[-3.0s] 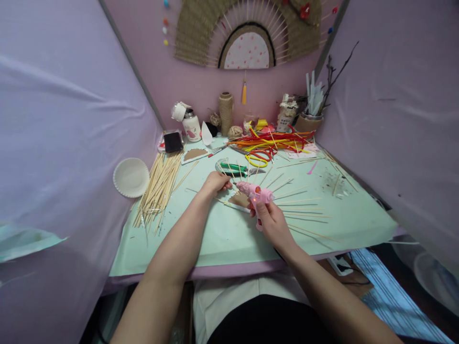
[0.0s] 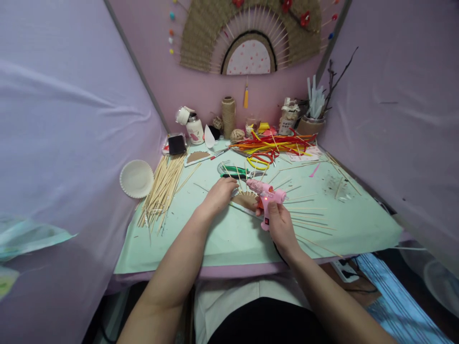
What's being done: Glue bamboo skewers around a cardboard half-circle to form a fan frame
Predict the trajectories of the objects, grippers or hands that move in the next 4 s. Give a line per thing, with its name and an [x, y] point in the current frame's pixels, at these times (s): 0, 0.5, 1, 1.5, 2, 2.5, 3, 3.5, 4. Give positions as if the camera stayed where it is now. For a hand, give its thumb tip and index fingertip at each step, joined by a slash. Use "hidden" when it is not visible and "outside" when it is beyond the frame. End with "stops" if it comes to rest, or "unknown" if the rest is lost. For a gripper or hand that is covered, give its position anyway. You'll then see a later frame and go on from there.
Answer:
pink hot glue gun: [268, 194] [268, 194] [288, 193] [270, 214] [251, 223] [260, 228] [266, 230] stops
left hand: [232, 192]/[241, 191] [232, 192]/[240, 193] [232, 187]/[239, 185] [218, 180]/[225, 178] [202, 174]/[208, 171] [230, 185]/[240, 184] [241, 194]/[252, 193] [237, 192]/[248, 190] [233, 190]/[243, 187]
right hand: [270, 197]/[255, 201] [270, 197]/[255, 201] [292, 197]/[272, 200] [276, 222]/[254, 220] [258, 232]/[242, 231] [268, 242]/[245, 232] [272, 244]/[252, 230] [271, 242]/[249, 231] [270, 242]/[247, 232]

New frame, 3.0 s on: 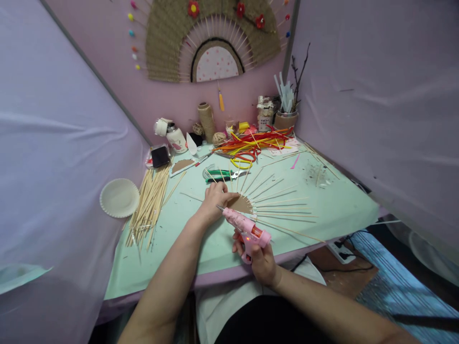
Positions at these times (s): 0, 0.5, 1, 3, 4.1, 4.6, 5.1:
pink hot glue gun: [248, 230] [248, 229] [248, 229] [244, 228] [242, 229] [247, 225] [243, 196]
bamboo skewer: hidden hidden hidden hidden [178, 183] [200, 174] [214, 180]
left hand: [227, 197]/[238, 194] [223, 196]/[234, 192] [218, 194]/[229, 190] [179, 187]/[180, 187] [176, 185]/[174, 185] [205, 172]/[200, 172] [209, 184]/[208, 180]
right hand: [253, 244]/[236, 233] [253, 242]/[234, 234] [253, 242]/[232, 235] [250, 242]/[231, 238] [246, 242]/[230, 238] [253, 236]/[235, 234] [239, 197]/[242, 210]

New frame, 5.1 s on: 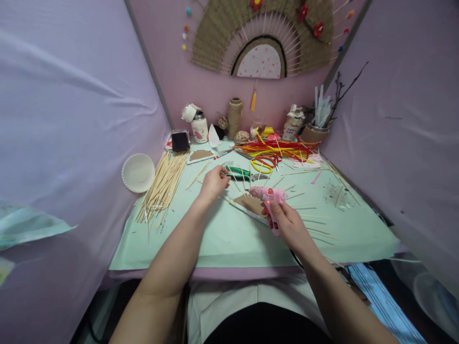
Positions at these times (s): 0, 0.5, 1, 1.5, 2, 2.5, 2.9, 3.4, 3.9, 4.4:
pink hot glue gun: [270, 198] [265, 196] [258, 197] [257, 196] [257, 197] [260, 199] [270, 204] stops
bamboo skewer: [234, 176] [233, 181] [231, 189] stops
right hand: [268, 198]/[263, 212] [263, 194]/[263, 211] [255, 196]/[258, 212] [255, 195]/[255, 212] [255, 197]/[254, 211] [258, 199]/[257, 212] [270, 207]/[265, 221] stops

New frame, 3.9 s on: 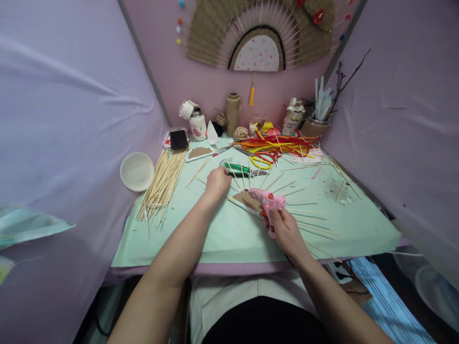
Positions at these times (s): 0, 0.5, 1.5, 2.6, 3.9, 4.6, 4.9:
pink hot glue gun: [269, 201] [270, 202] [270, 201] [271, 201] [263, 192] [259, 193] [269, 195]
bamboo skewer: [232, 187] [232, 188] [232, 187] [229, 185] [224, 178] stops
left hand: [227, 177]/[228, 175] [227, 178]/[228, 176] [231, 182]/[232, 182] [235, 183]/[232, 179] [215, 172]/[215, 170] [220, 168]/[217, 163] unknown
right hand: [269, 204]/[264, 217] [271, 204]/[265, 217] [271, 204]/[264, 216] [273, 203]/[264, 214] [265, 194]/[255, 207] [261, 195]/[249, 200] [268, 200]/[259, 207]

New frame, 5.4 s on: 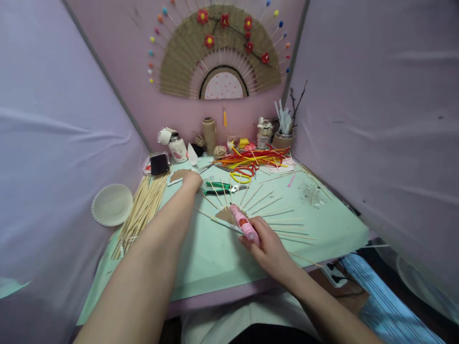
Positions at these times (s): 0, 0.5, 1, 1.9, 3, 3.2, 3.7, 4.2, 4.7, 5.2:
pink hot glue gun: [245, 225] [318, 201] [322, 206] stops
bamboo skewer: [209, 200] [207, 199] [206, 197] hidden [208, 189] [209, 188] [211, 192] [214, 197] stops
right hand: [241, 235]/[241, 232] [313, 208]/[319, 203] [271, 221]/[271, 205] [230, 232]/[224, 228] [235, 222]/[234, 217] [235, 221]/[234, 217] [233, 222]/[234, 217] [226, 227]/[225, 219] stops

